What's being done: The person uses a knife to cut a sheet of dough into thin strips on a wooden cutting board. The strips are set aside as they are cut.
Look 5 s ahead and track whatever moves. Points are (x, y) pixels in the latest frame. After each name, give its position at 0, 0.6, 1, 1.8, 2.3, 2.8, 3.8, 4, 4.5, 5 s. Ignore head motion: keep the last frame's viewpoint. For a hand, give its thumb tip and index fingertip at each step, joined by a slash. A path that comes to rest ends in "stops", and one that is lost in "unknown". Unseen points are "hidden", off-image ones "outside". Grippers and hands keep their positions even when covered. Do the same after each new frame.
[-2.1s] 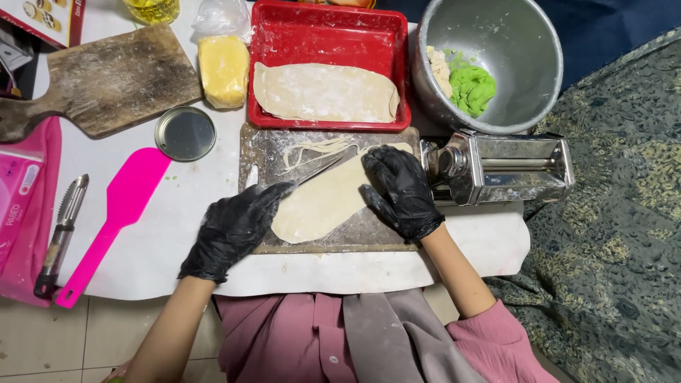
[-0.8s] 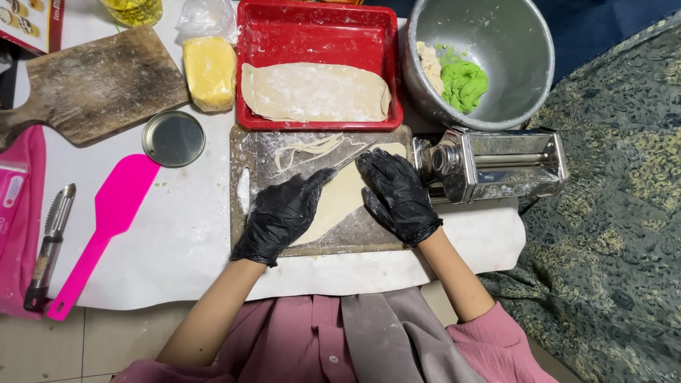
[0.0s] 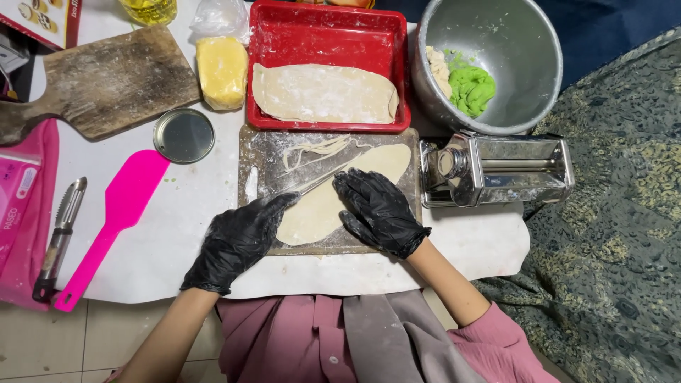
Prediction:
metal knife: (303, 191) (279, 204) (268, 208) (267, 200) (293, 183) (315, 186) (352, 181) (333, 184) (310, 191) (286, 197)
thin oblong dough sheet: (340, 194) (333, 198) (331, 199) (333, 199) (335, 200) (345, 201) (352, 202) (349, 203) (344, 203) (341, 203)
left hand: (282, 218)/(295, 193) (256, 229)/(272, 203) (244, 233)/(260, 210) (238, 228)/(254, 203) (268, 207)/(281, 186) (300, 202)/(312, 179) (335, 198)/(346, 182) (316, 203)/(330, 185) (290, 205)/(304, 189) (263, 212)/(279, 197)
right hand: (342, 216)/(336, 188) (320, 230)/(312, 202) (311, 235)/(300, 209) (378, 164)/(381, 142) (384, 166)/(394, 157) (391, 160)/(402, 151) (387, 200)/(388, 173) (385, 200)/(386, 172) (344, 228)/(342, 200) (330, 228)/(327, 197)

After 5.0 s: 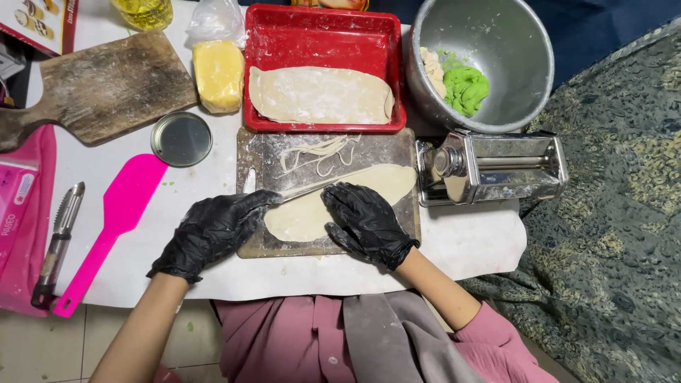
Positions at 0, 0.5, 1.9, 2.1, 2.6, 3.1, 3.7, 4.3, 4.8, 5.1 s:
metal knife: (285, 198) (264, 205) (288, 192) (328, 188) (346, 183) (355, 182) (340, 187) (322, 191) (298, 198) (278, 203)
thin oblong dough sheet: (339, 202) (338, 203) (340, 203) (346, 202) (354, 200) (355, 201) (350, 201) (345, 201) (341, 202) (338, 203)
left hand: (262, 212)/(278, 197) (238, 220)/(255, 203) (275, 212)/(271, 176) (313, 205)/(319, 176) (328, 200)/(340, 181) (334, 201)/(349, 182) (319, 205)/(334, 189) (298, 210)/(312, 192) (275, 214)/(290, 197) (250, 221)/(269, 204)
right hand: (329, 228)/(325, 197) (318, 235)/(311, 206) (367, 204)/(370, 169) (378, 203)/(382, 174) (379, 203)/(382, 175) (379, 204)/(381, 178) (376, 204)/(379, 179) (342, 229)/(338, 197) (321, 238)/(319, 205) (316, 240)/(311, 206)

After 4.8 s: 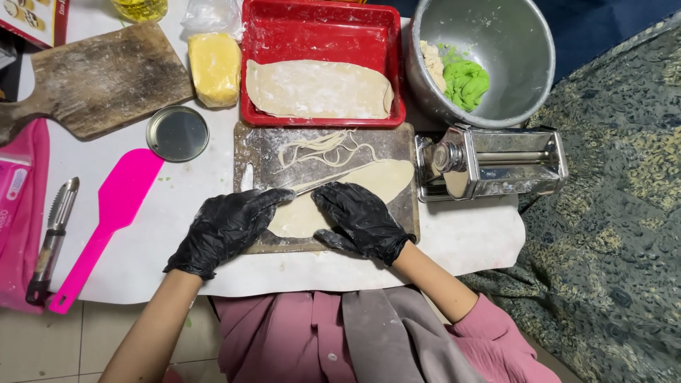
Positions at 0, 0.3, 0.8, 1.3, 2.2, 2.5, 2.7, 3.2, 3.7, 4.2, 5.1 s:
metal knife: (296, 194) (276, 199) (256, 202) (237, 205) (246, 183) (247, 177) (271, 174) (310, 173) (301, 179) (349, 182) (335, 184)
left hand: (272, 210)/(288, 193) (247, 218)/(267, 200) (228, 218)/(249, 203) (210, 217)/(225, 205) (222, 196)/(226, 178) (226, 186)/(230, 170) (248, 186)/(249, 170) (294, 192)/(295, 161) (290, 198)/(293, 165) (327, 203)/(344, 182) (312, 204)/(326, 184)
right hand: (319, 234)/(317, 201) (314, 237)/(309, 202) (304, 245)/(296, 208) (299, 247)/(287, 209) (342, 208)/(337, 174) (347, 202)/(343, 169) (350, 195)/(348, 165) (369, 193)/(373, 159) (372, 184)/(381, 152) (384, 193)/(388, 171) (350, 216)/(347, 194)

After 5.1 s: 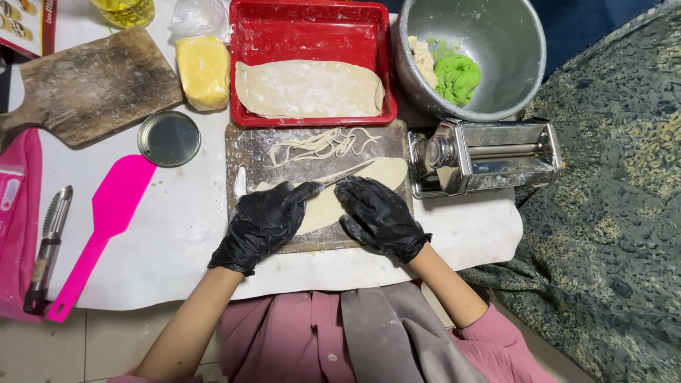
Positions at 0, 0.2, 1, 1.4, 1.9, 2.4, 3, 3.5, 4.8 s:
metal knife: (325, 184) (310, 189) (261, 205) (244, 207) (238, 202) (187, 213) (241, 193) (307, 185) (346, 182)
left hand: (302, 204)/(316, 184) (289, 210)/(302, 189) (236, 228)/(254, 205) (220, 226)/(237, 206) (206, 219)/(223, 199) (150, 232)/(169, 212) (215, 219)/(214, 184) (292, 206)/(291, 171) (330, 208)/(343, 182)
right hand: (341, 216)/(337, 194) (341, 219)/(336, 193) (318, 233)/(310, 205) (302, 240)/(292, 212) (288, 250)/(274, 215) (291, 241)/(277, 205) (340, 224)/(336, 188) (352, 199)/(357, 161) (372, 196)/(376, 172)

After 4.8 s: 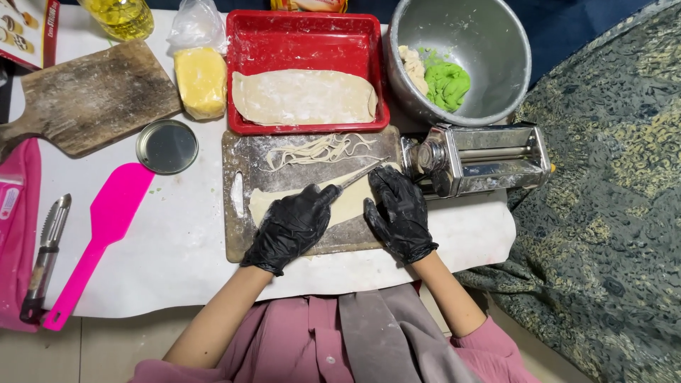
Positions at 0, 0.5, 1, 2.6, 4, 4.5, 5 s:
metal knife: (340, 186) (317, 196) (290, 203) (190, 217) (333, 190) (317, 196) (284, 208)
thin oblong dough sheet: (332, 202) (328, 205) (321, 205) (314, 208) (329, 204) (328, 207) (316, 210)
left hand: (326, 213)/(338, 187) (299, 219)/(311, 195) (271, 223)/(282, 200) (122, 210)/(156, 201) (318, 220)/(325, 188) (314, 216)/(308, 196) (272, 223)/(280, 201)
right hand: (366, 200)/(370, 176) (355, 210)/(355, 191) (333, 229)/(327, 201) (300, 235)/(289, 206) (368, 195)/(369, 178) (367, 194)/(368, 176) (336, 222)/(330, 202)

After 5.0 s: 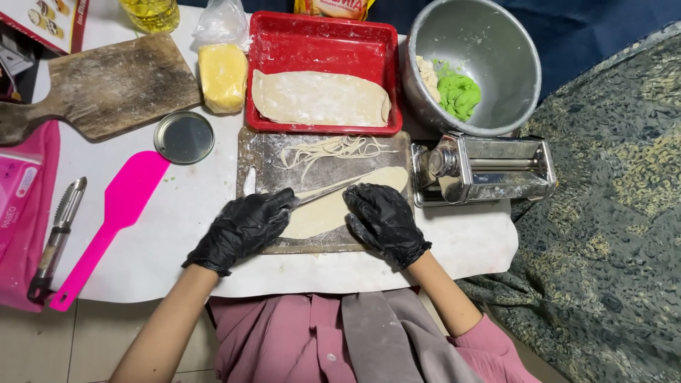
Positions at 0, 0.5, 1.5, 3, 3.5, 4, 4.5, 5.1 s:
metal knife: (300, 201) (267, 215) (249, 202) (247, 176) (257, 168) stops
bunch of thin dough strips: (330, 150) (330, 150) (330, 150) (332, 149) (317, 154) (316, 158) stops
left hand: (288, 214)/(296, 194) (255, 228)/(264, 204) (227, 225)/(231, 201) (230, 193)/(230, 173) (240, 187)/(243, 167) (235, 190)/(237, 167) stops
right hand: (350, 218)/(345, 197) (323, 228)/(319, 209) (328, 213)/(329, 183) (359, 179)/(381, 144) (344, 185)/(352, 144) (325, 192)/(332, 143) (312, 161)/(315, 142) (333, 166)/(336, 141)

